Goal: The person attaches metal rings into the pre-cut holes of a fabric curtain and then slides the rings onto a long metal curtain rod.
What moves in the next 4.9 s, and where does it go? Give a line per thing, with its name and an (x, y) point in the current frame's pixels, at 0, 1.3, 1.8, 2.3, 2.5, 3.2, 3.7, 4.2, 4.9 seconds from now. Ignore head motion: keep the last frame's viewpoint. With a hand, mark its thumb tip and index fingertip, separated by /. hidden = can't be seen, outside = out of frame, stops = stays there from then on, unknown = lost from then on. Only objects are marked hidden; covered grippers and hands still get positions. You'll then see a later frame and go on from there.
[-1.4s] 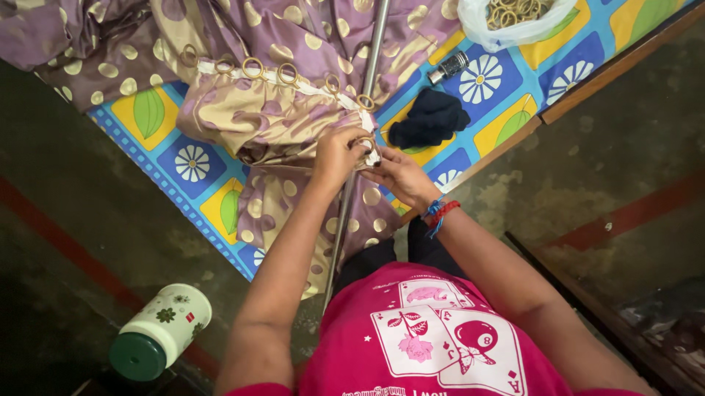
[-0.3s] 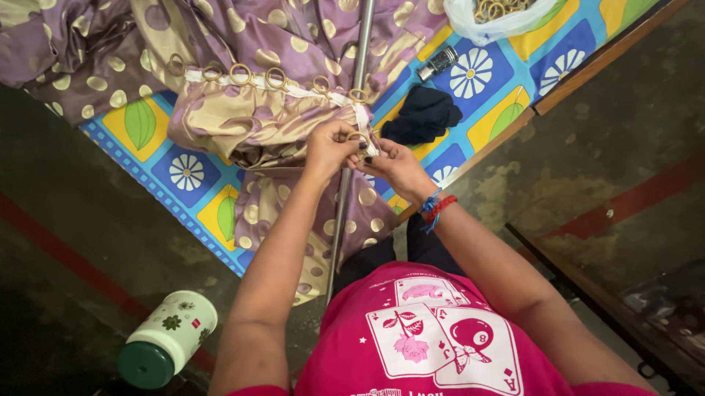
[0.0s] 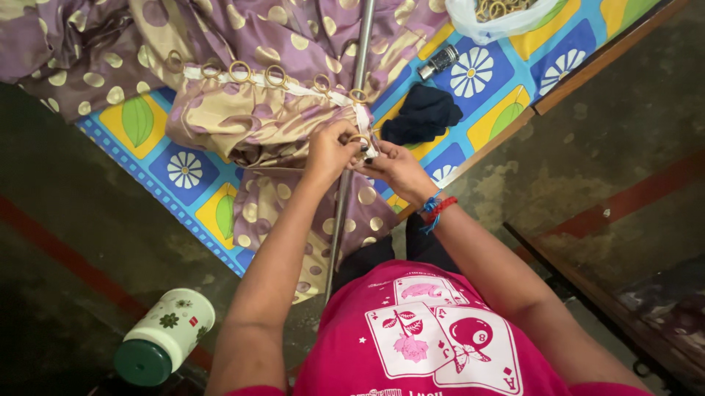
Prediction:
purple polka-dot curtain with rings: (264, 110) (261, 109) (259, 108) (260, 109) (259, 109) (257, 102) (225, 122) (177, 153) (125, 183)
gold curtain ring: (358, 143) (355, 136) (366, 136) (355, 134) (357, 132) (373, 130) (307, 203) (226, 227) (201, 261)
left hand: (361, 142)/(358, 141) (358, 136)/(356, 132) (368, 132)/(363, 129) (359, 134)/(351, 129) (360, 130)/(353, 124) (378, 129)/(373, 123) (318, 213)/(304, 197) (239, 233)/(219, 229) (216, 268)/(207, 261)
right hand: (369, 160)/(357, 147) (371, 147)/(357, 139) (374, 146)/(362, 137) (376, 150)/(363, 136) (376, 152)/(361, 139) (376, 155)/(362, 143) (378, 153)/(367, 147) (279, 168)/(277, 159) (238, 223)/(227, 209)

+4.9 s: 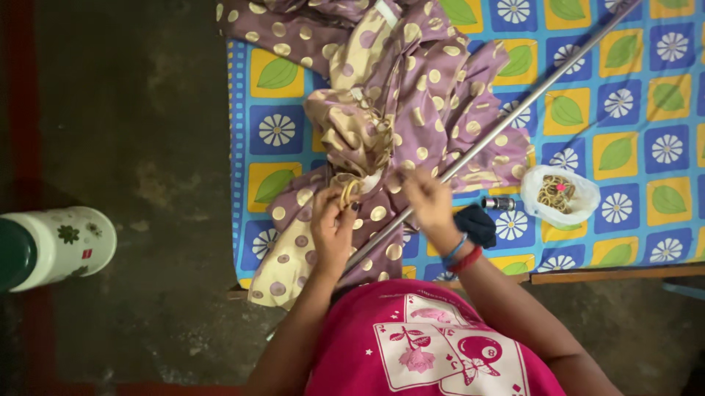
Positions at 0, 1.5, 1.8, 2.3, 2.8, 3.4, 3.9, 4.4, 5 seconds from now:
purple polka-dot curtain with rings: (363, 110) (345, 125) (347, 129) (347, 122) (349, 122) (356, 122) (362, 124) (350, 142) (289, 218)
left hand: (353, 206)/(355, 197) (363, 237)/(359, 224) (338, 219)/(335, 217) (348, 197)/(341, 195) (324, 199)/(311, 187) (351, 217)/(348, 212) (329, 218)/(327, 214) (339, 213)/(334, 199) (231, 292)/(230, 274)
right hand: (397, 190)/(390, 176) (377, 160)/(356, 138) (380, 163)/(374, 149) (362, 179)/(362, 165) (371, 204)/(342, 179) (377, 198)/(368, 185) (373, 182)/(367, 170) (347, 200)/(333, 190) (355, 264)/(347, 251)

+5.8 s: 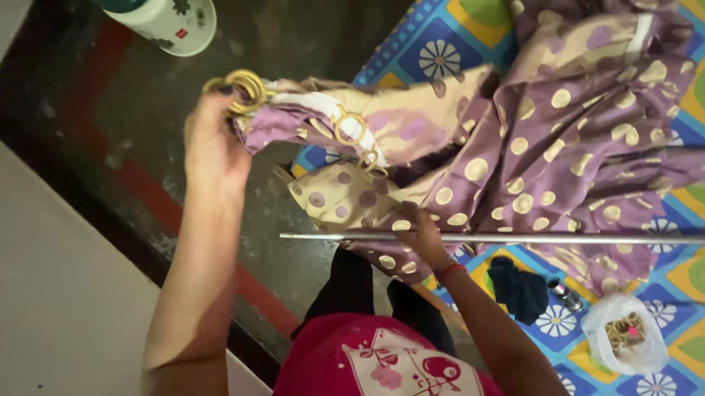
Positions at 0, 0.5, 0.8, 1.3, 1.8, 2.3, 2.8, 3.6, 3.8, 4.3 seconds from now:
purple polka-dot curtain with rings: (474, 121) (483, 127) (494, 144) (511, 147) (525, 145) (541, 150) (528, 151) (529, 154) (528, 153) (541, 160)
left hand: (226, 93)/(231, 84) (261, 114)/(267, 92) (319, 131)/(312, 116) (414, 184)/(403, 178) (439, 208)/(430, 172) (450, 195)/(444, 186) (450, 243)/(449, 222) (455, 219)/(453, 201) (448, 201)/(435, 190) (450, 195)/(438, 174)
right hand: (400, 232)/(410, 212) (430, 166)/(424, 160) (469, 202)/(475, 215) (514, 199)/(503, 176) (552, 207)/(538, 177) (462, 214)/(473, 213) (508, 218)/(505, 198) (514, 209)/(504, 189) (514, 201)/(514, 188) (553, 241)/(578, 230)

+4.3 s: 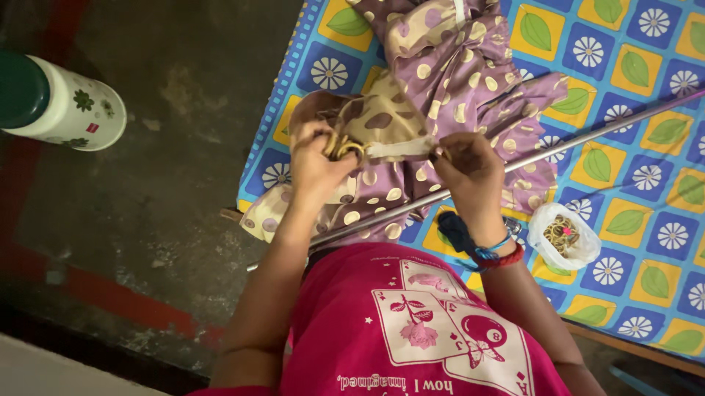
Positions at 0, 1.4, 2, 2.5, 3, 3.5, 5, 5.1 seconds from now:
purple polka-dot curtain with rings: (402, 105) (404, 93) (403, 80) (396, 82) (382, 74) (338, 75) (308, 121) (309, 121)
long metal curtain rod: (523, 161) (523, 161) (523, 161) (523, 161) (487, 176) (491, 139) (463, 108) (463, 107)
left hand: (355, 156)/(341, 145) (389, 166)/(382, 146) (392, 157)/(393, 149) (352, 133)/(354, 129) (241, 163)/(226, 150) (33, 150)/outside (204, 195)/(184, 186) (202, 195)/(179, 186)
right hand: (435, 158)/(445, 142) (411, 177)/(416, 136) (406, 166)/(406, 157) (409, 190)/(407, 167) (377, 212)/(369, 208) (476, 149)/(483, 132) (452, 125)/(449, 117) (451, 122)/(445, 112)

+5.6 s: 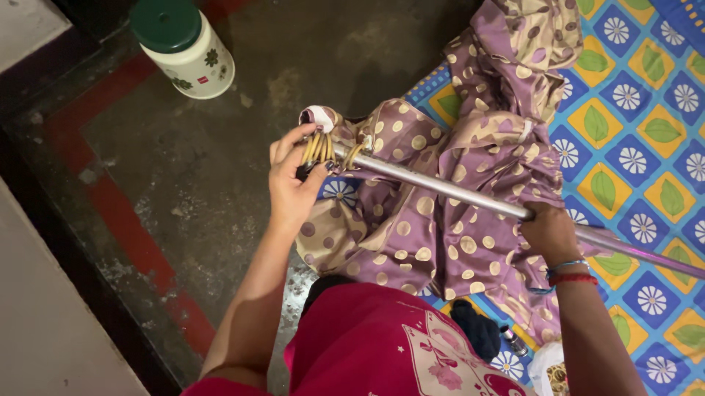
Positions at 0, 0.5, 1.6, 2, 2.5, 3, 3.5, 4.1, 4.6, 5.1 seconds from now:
purple polka-dot curtain with rings: (441, 160) (452, 157) (454, 161) (461, 160) (476, 169) (512, 151) (579, 105) (585, 88) (526, 125) (589, 126)
purple polka-dot curtain: (485, 259) (485, 259) (485, 259) (485, 259) (485, 259) (485, 259) (487, 244) (434, 271) (432, 278) (433, 261)
long metal curtain rod: (523, 213) (530, 213) (538, 217) (537, 219) (546, 232) (589, 211) (663, 127) (631, 91) (516, 73) (611, 111)
left hand: (323, 170)/(322, 148) (340, 162)/(328, 138) (328, 168)/(322, 162) (373, 175)/(357, 128) (444, 206)/(451, 166) (431, 162)/(436, 150) (455, 53)/(455, 47) (483, 21)/(477, 17) (467, 56)/(466, 55) (489, 63)/(486, 60)
right hand: (522, 223)/(523, 205) (524, 224)/(526, 205) (525, 221)/(524, 207) (530, 224)/(531, 206) (531, 234)/(538, 202) (528, 201)/(531, 187) (490, 201)/(529, 195) (431, 322)/(437, 317) (439, 391)/(465, 369) (404, 215)/(418, 216)

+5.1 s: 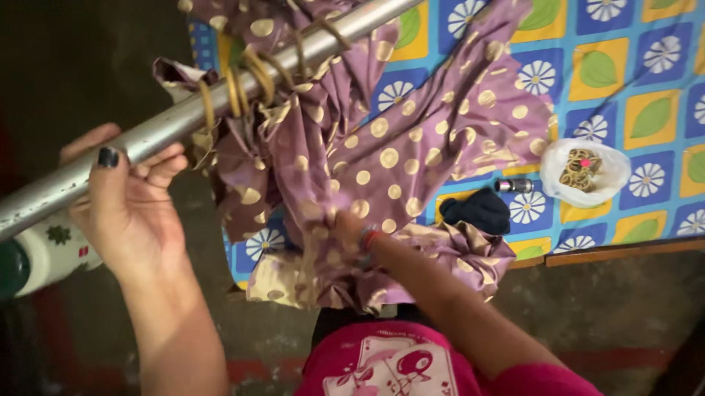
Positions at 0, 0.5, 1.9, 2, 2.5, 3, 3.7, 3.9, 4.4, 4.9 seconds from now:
purple polka-dot curtain with rings: (286, 121) (276, 131) (297, 142) (298, 143) (309, 106) (311, 86) (285, 130) stops
purple polka-dot curtain: (391, 192) (400, 181) (422, 203) (413, 199) (386, 215) (387, 201) (379, 217) (383, 229) (399, 249) (483, 268)
long metal curtain rod: (286, 64) (291, 45) (302, 56) (310, 64) (72, 67) (366, 40) (299, 112) stops
left hand: (115, 152)/(115, 138) (106, 161)/(109, 149) (109, 139)/(108, 114) (108, 146)/(105, 118) (96, 44)/(66, 30) (239, 110)/(240, 110) (291, 154)/(284, 149) (376, 245)/(366, 215) (287, 318)/(288, 302) (447, 304)/(441, 289)
right hand: (322, 208)/(335, 189) (436, 165)/(436, 168) (477, 264)/(450, 244) (424, 212)/(435, 170) (355, 300)/(341, 291) (415, 190)/(410, 172) (432, 238)/(434, 227) (479, 272)/(508, 256) (519, 310)/(507, 285) (653, 333)/(656, 327)

